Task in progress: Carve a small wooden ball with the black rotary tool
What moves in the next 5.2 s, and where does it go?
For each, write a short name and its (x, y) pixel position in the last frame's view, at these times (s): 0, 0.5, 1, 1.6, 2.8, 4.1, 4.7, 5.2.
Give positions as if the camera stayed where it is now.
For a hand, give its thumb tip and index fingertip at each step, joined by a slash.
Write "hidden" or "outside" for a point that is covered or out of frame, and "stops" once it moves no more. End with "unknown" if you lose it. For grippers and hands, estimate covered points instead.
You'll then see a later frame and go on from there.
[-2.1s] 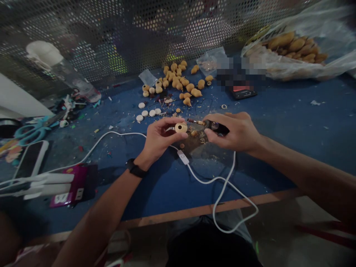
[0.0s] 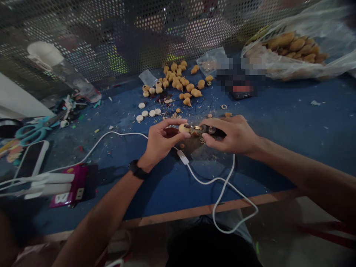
small tan wooden ball with a hole: (184, 129) (184, 130) (183, 130) (173, 119) (185, 133) stops
black rotary tool: (214, 132) (214, 133) (214, 133) (204, 171) (215, 134) (213, 134) (214, 125) (225, 127)
left hand: (193, 136)/(186, 124) (191, 138)/(183, 122) (192, 136)/(185, 124) (177, 117)/(173, 112) (187, 137)/(185, 128) (187, 131)/(188, 130) (187, 147)/(186, 146) (185, 149)/(183, 149)
right hand: (204, 132)/(200, 128) (204, 133)/(200, 129) (204, 133)/(200, 129) (196, 176)/(186, 168) (202, 138)/(199, 132) (202, 137)/(197, 132) (204, 124)/(205, 120) (191, 135)/(185, 131)

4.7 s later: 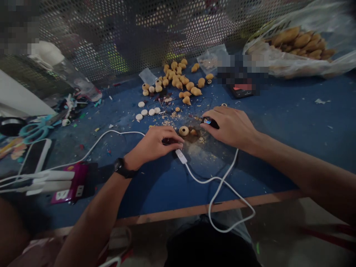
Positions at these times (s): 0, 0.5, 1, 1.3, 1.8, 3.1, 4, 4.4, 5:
small tan wooden ball with a hole: (184, 131) (184, 130) (187, 133) (192, 134) (193, 134) (196, 134) (197, 134) (196, 131) (192, 136)
left hand: (185, 146)/(184, 145) (183, 148)/(182, 148) (179, 138)/(179, 136) (185, 136)/(183, 134) (187, 134)/(184, 132) (195, 142)/(188, 132) (195, 144)/(190, 134) (198, 143)/(191, 131) (199, 150)/(197, 127)
right hand: (203, 123)/(204, 119) (189, 134)/(184, 130) (188, 134)/(181, 132) (193, 137)/(187, 130) (192, 144)/(188, 126) (192, 145)/(192, 131) (192, 144)/(192, 132) (195, 138)/(194, 133) (198, 140)/(191, 140)

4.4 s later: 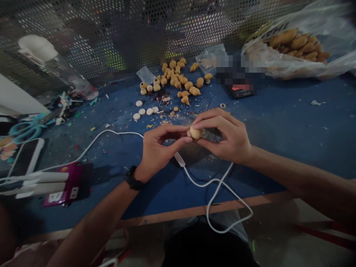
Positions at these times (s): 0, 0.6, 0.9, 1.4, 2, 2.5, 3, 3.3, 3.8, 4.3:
small tan wooden ball with a hole: (195, 132) (191, 137) (190, 138) (192, 142) (188, 139) (191, 136) (190, 140) (191, 142) (190, 141) (191, 145)
left hand: (196, 144)/(190, 131) (198, 151)/(195, 128) (191, 143)/(190, 134) (196, 149)/(191, 143) (194, 148)/(189, 134) (199, 150)/(191, 126) (193, 144)/(192, 132) (193, 146)/(191, 137) (197, 147)/(193, 134) (196, 150)/(193, 139)
right hand: (194, 139)/(193, 133) (197, 140)/(190, 141) (195, 145)/(186, 130) (191, 153)/(180, 132) (194, 150)/(183, 133) (193, 144)/(188, 133) (194, 145)/(186, 137) (190, 151)/(188, 142) (193, 145)/(187, 148) (190, 151)/(185, 150)

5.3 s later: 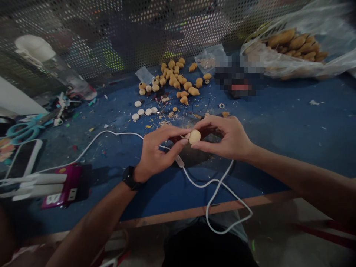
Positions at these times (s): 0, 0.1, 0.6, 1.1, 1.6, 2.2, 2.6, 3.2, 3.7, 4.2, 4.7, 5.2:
small tan wooden ball with a hole: (195, 136) (195, 136) (194, 137) (191, 139) (189, 144) (193, 140) (195, 143) (195, 141) (193, 139) (189, 139) stops
left hand: (188, 140)/(191, 133) (188, 140)/(191, 134) (192, 143)/(189, 135) (181, 143)/(184, 138) (185, 148)/(180, 142) (181, 141)/(176, 142) (179, 144)/(172, 146) (181, 143)/(177, 139) (180, 145)/(179, 140) (188, 146)/(184, 135) (189, 149)/(183, 139) (187, 146)/(185, 138)
right hand: (190, 148)/(193, 135) (190, 149)/(193, 135) (191, 148)/(191, 134) (193, 145)/(187, 139) (191, 149)/(190, 147) (193, 148)/(191, 138) (194, 153)/(193, 139) (194, 151)/(193, 137) (193, 147)/(190, 136) (191, 146)/(184, 136) (191, 146)/(179, 134) (193, 145)/(181, 140)

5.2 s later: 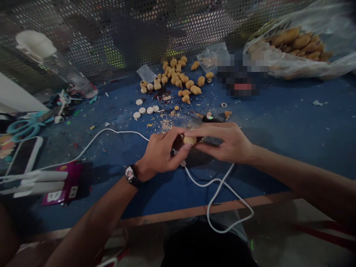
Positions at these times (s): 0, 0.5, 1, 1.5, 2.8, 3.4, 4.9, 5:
small tan wooden ball with a hole: (190, 139) (188, 144) (195, 148) (197, 146) (198, 143) (198, 142) (198, 145) (192, 136)
left hand: (189, 145)/(187, 137) (195, 145)/(188, 146) (196, 151)/(188, 156) (200, 155)/(193, 144) (197, 151)/(194, 141) (192, 150)/(193, 147) (194, 148)/(196, 142) (189, 141)/(189, 133)
right hand: (196, 144)/(184, 138) (195, 149)/(183, 142) (194, 157)/(185, 145) (196, 153)/(186, 142) (198, 155)/(192, 139) (199, 156)/(191, 138) (195, 154)/(191, 140) (195, 147)/(192, 138)

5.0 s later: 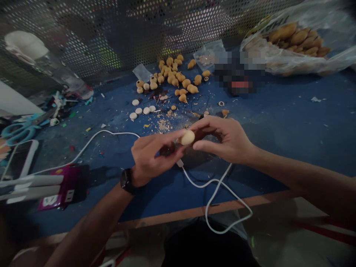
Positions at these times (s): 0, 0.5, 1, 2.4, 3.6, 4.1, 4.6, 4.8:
small tan wooden ball with a hole: (187, 137) (168, 119) (167, 120) (166, 118) (170, 120) (169, 119) (170, 124) (171, 127)
black rotary tool: (213, 121) (213, 121) (213, 121) (213, 121) (210, 126) (209, 130) (208, 132) (207, 133)
left hand: (185, 142)/(184, 133) (170, 123)/(166, 118) (171, 122)/(163, 117) (172, 120)/(164, 117) (173, 124)/(171, 113) (173, 125)/(169, 112) (179, 133)/(167, 121) (181, 136)/(168, 124)
right hand: (191, 148)/(188, 139) (186, 179)/(185, 173) (198, 129)/(199, 129) (196, 137)/(201, 140) (202, 126)/(202, 118) (202, 131)/(199, 124) (201, 133)/(196, 124) (200, 135)/(195, 126)

